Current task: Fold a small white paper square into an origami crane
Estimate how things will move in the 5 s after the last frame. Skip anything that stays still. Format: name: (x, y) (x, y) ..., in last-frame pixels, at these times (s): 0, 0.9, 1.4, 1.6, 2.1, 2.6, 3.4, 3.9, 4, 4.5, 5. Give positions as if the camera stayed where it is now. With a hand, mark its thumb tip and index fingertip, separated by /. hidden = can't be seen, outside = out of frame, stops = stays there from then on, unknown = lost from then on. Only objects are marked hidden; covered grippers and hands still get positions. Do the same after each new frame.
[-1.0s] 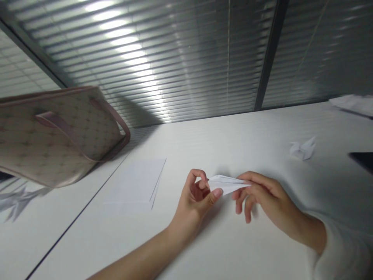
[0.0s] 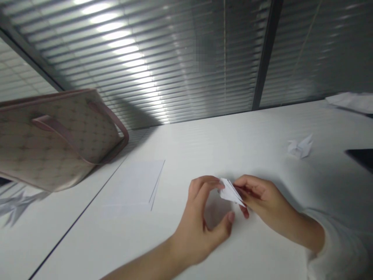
white paper origami crane: (231, 192) (226, 192) (224, 191) (224, 191) (223, 189) stops
left hand: (229, 213)/(227, 190) (216, 191)/(229, 191) (224, 186)/(223, 194) (223, 185)/(219, 195) (221, 184)/(217, 194) (220, 184)/(219, 192) (219, 183)/(224, 183) (218, 183)/(221, 188) (218, 182)/(223, 185) stops
right hand: (231, 192)/(234, 199) (230, 192)/(230, 197) (229, 190)/(231, 196) (227, 189)/(233, 200) (229, 187)/(235, 201) (231, 187)/(238, 201) stops

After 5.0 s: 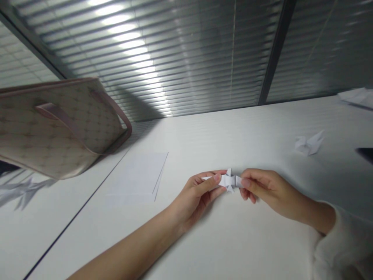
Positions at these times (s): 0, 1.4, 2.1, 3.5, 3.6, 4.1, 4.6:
white paper origami crane: (230, 181) (227, 182) (225, 182) (231, 182) (232, 183) (233, 184) (236, 185)
left hand: (224, 176)/(228, 176) (219, 171)/(217, 178) (217, 168)/(215, 175) (233, 191)/(229, 184) (233, 191)/(229, 184) (233, 193)/(228, 185) (233, 192)/(232, 186)
right hand: (239, 181)/(244, 196) (235, 185)/(246, 200) (235, 188)/(241, 185) (247, 180)/(245, 174) (247, 181)/(246, 175) (248, 182)/(248, 179) (253, 172)/(248, 169)

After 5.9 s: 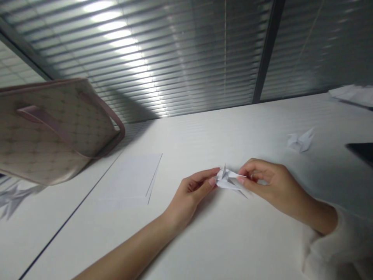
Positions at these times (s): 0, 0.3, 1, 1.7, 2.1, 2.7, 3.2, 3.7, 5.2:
white paper origami crane: (227, 179) (227, 179) (227, 189) (226, 186) stops
left hand: (217, 180)/(221, 171) (221, 187)/(221, 171) (220, 192)/(227, 179) (227, 194)/(231, 190) (227, 194)/(230, 195) (228, 195)/(228, 201) (228, 193)/(229, 195) (227, 192)/(227, 197) (223, 195)/(225, 197)
right hand: (238, 179)/(239, 180) (237, 178)/(239, 181) (238, 189)/(238, 194) (237, 185)/(233, 177) (237, 186)/(233, 184) (236, 185)/(234, 182) (234, 188)/(232, 180) (237, 185)/(234, 185) (235, 182)/(235, 184)

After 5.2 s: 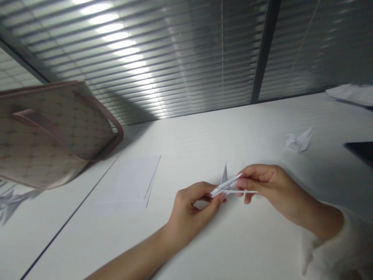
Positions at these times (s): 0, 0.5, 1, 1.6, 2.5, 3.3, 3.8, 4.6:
white paper origami crane: (227, 187) (226, 185) (228, 185) (224, 190) (224, 178) (224, 176) (223, 179) (223, 181)
left hand: (222, 197)/(224, 199) (226, 194)/(225, 199) (229, 195)/(224, 191) (216, 184)/(216, 201) (206, 173)/(204, 186) (205, 174)/(203, 183) (205, 175)/(204, 179) (207, 177)/(205, 180)
right hand: (234, 184)/(233, 186) (238, 178)/(233, 182) (239, 182)/(237, 184) (229, 181)/(239, 186) (233, 172)/(237, 186) (234, 176)/(240, 188) (243, 185)/(220, 176) unknown

